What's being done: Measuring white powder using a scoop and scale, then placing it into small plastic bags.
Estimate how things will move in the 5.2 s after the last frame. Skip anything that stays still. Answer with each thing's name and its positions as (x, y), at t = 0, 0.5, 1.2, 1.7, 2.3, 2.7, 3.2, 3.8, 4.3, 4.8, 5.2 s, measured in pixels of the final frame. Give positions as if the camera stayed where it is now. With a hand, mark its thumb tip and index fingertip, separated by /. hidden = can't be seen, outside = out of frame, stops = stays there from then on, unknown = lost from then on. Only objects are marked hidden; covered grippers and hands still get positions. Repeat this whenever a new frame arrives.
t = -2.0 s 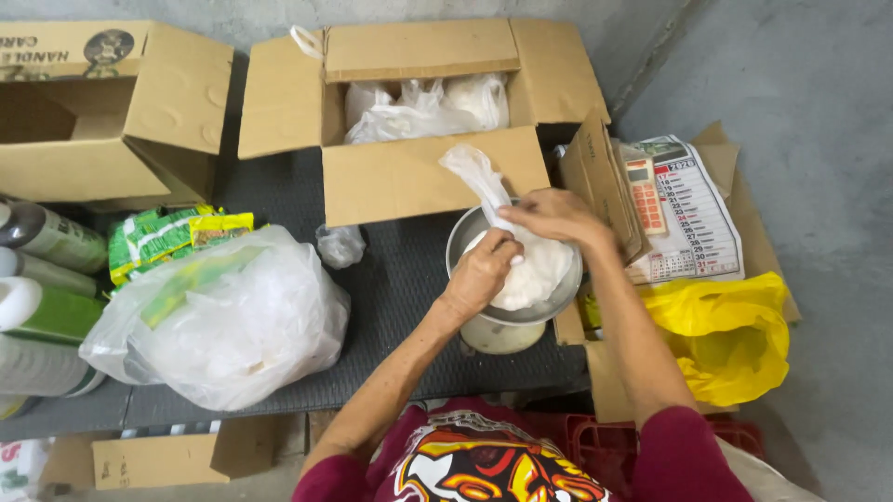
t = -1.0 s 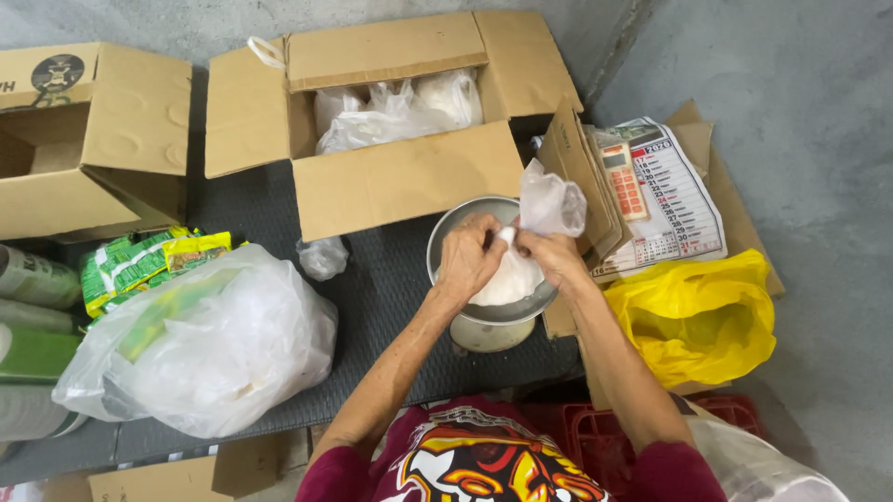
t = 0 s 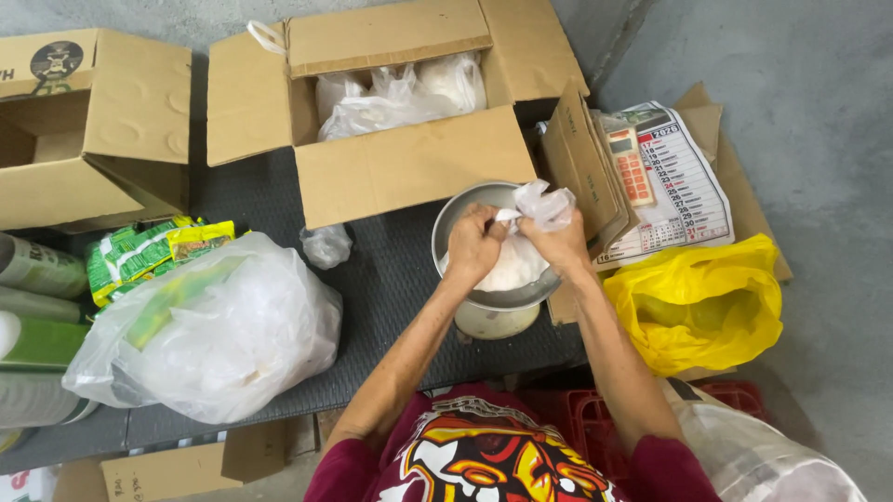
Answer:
left hand: (504, 223)/(503, 217) (499, 225)/(507, 227) (503, 246)/(498, 219) (510, 252)/(516, 227) (515, 248)/(516, 234) (515, 250)/(517, 240) (515, 254)/(520, 239) (514, 247)/(514, 239) stops
right hand: (522, 220)/(526, 207) (561, 220)/(589, 189) (517, 244)/(518, 234) (528, 242)/(533, 236) (544, 242)/(538, 232) (527, 248)/(522, 241) (534, 245)/(533, 242) (533, 257)/(532, 240) (529, 249)/(527, 239) (533, 256)/(534, 253) (519, 252)/(521, 250)

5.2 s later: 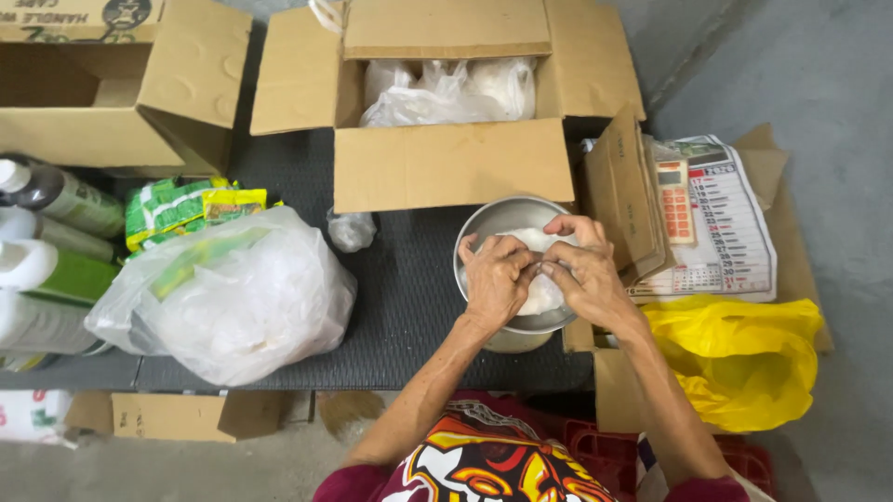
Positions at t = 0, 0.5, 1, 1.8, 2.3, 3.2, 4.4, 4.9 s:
small plastic bag of white powder: (536, 279) (516, 269) (534, 267) stops
small clear plastic bag: (350, 230) (350, 230) (365, 235) (396, 283) (389, 287) (383, 306) (359, 298) (346, 285)
left hand: (534, 265)/(537, 260) (438, 247)/(452, 236) (376, 245)/(368, 237) (394, 334)/(404, 322) (403, 329)/(408, 302) (360, 288)/(364, 273) (315, 281)/(343, 283) (288, 248)/(305, 237)
right hand: (545, 271)/(547, 269) (545, 256)/(547, 243) (524, 356)/(516, 348) (437, 274)/(419, 272) (430, 305)/(426, 303) (440, 302)/(433, 297) (440, 274)/(426, 269) (438, 281)/(418, 277)

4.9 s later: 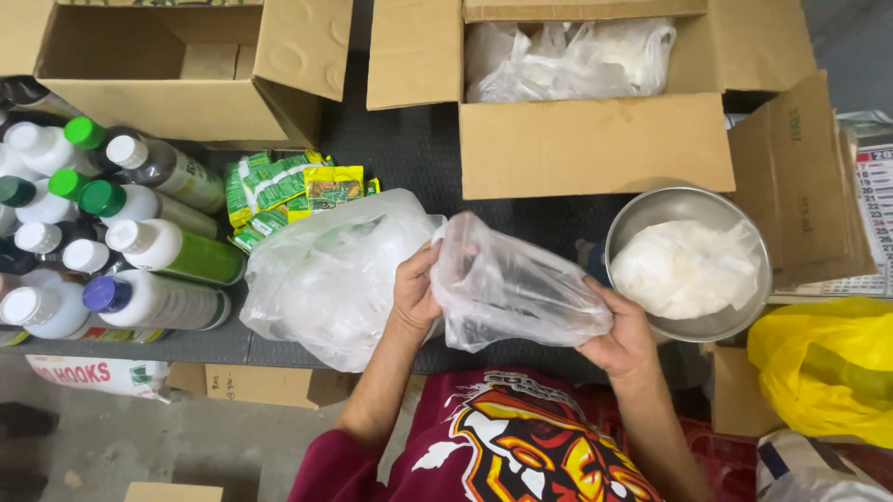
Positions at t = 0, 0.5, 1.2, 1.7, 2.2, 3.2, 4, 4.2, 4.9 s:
small plastic bag of white powder: (684, 266) (684, 266) (684, 266) (684, 266) (684, 266) (649, 276) (684, 242) (665, 252) (494, 277)
small clear plastic bag: (513, 289) (491, 297) (525, 272) (518, 261) (522, 264) (519, 287) (519, 285) (514, 285) (504, 287)
left hand: (439, 243)/(459, 232) (406, 227)/(414, 235) (483, 275)/(478, 272) (498, 282)/(502, 270) (501, 289)/(502, 280) (613, 278)/(622, 251) (495, 276)/(469, 233) (489, 269)/(474, 246) (461, 268)/(466, 268)
right hand: (596, 282)/(569, 276) (567, 380)/(544, 358) (543, 349)/(552, 343) (533, 285)/(527, 264) (537, 261)/(533, 237) (692, 316)/(691, 256) (758, 246)/(771, 238) (749, 242)/(772, 238) (522, 271)/(526, 264)

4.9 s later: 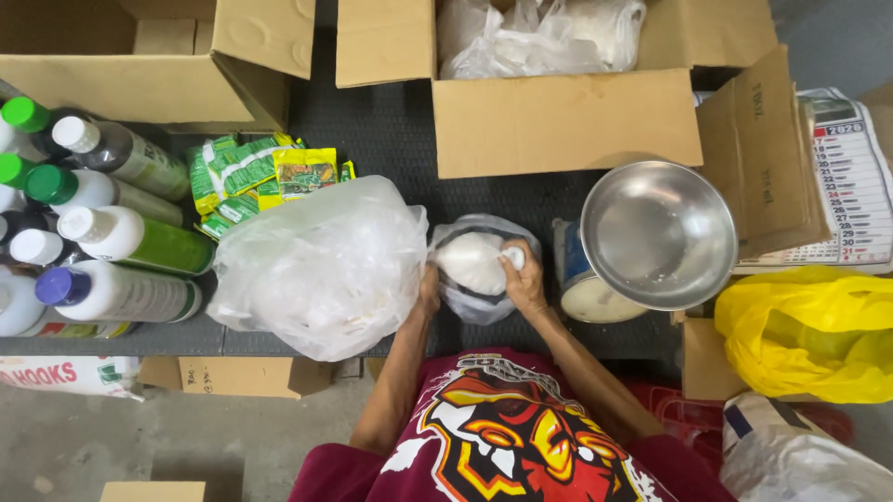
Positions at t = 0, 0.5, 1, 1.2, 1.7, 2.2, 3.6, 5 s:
small plastic bag of white powder: (474, 262) (482, 263) (479, 273) (474, 272) (492, 270) (503, 279) (651, 115) hidden
small clear plastic bag: (484, 272) (498, 256) (480, 266) (477, 268) (494, 260) (527, 278) (855, 69) (603, 21)
left hand: (440, 254)/(446, 255) (454, 241)/(466, 237) (427, 245)/(435, 240) (430, 244)/(433, 234) (458, 221)/(469, 231) (541, 288)/(523, 240) (735, 127)/(775, 70) (583, 51)/(589, 36)
right hand: (503, 255)/(507, 247) (488, 255)/(486, 245) (514, 282)/(547, 249) (511, 276)/(526, 262) (540, 255)/(539, 230) (545, 259)/(544, 230) (746, 13)/outside (610, 38)/(604, 16)

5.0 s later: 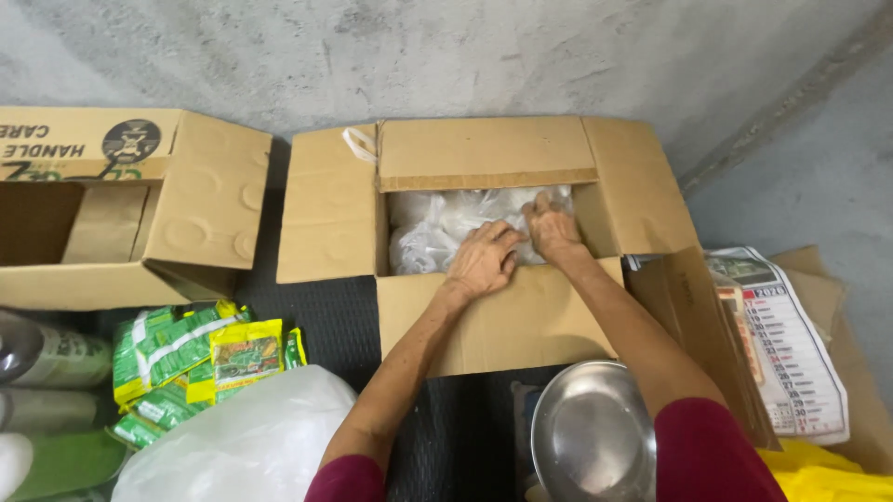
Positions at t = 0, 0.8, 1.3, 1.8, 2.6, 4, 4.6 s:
small clear plastic bag: (527, 227) (524, 249) (521, 320) stops
left hand: (510, 256)/(515, 241) (494, 263)/(497, 250) (430, 381)/(435, 360) (257, 440)/(248, 437) (369, 452)/(331, 427) (287, 388)/(320, 380) (291, 389)/(321, 374)
right hand: (543, 220)/(536, 202) (516, 263)/(517, 262) (478, 296)/(471, 267) (370, 424)/(355, 394) (434, 381)/(427, 377) (477, 378)/(472, 384) (451, 474)/(443, 435)

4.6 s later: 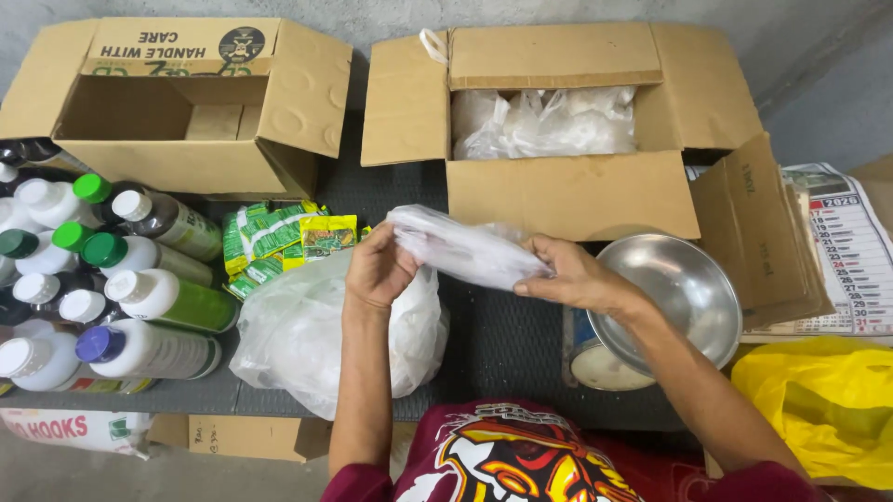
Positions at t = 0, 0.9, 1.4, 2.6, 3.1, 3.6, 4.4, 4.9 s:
small clear plastic bag: (465, 250) (484, 244) (506, 231) (503, 231) (499, 229) (501, 226) (519, 224) (505, 231)
left hand: (392, 221)/(414, 213) (427, 242)/(434, 225) (460, 258)/(476, 227) (449, 240)/(475, 213) (464, 223)/(468, 220) (450, 231)/(443, 210) (450, 235)/(474, 216) (442, 228)/(452, 207)
right hand: (518, 288)/(511, 263) (557, 260)/(553, 228) (566, 245)/(558, 227) (565, 218)/(526, 210) (558, 234)/(565, 234) (560, 213)/(540, 200) (585, 187)/(579, 186) (574, 236)/(558, 218)

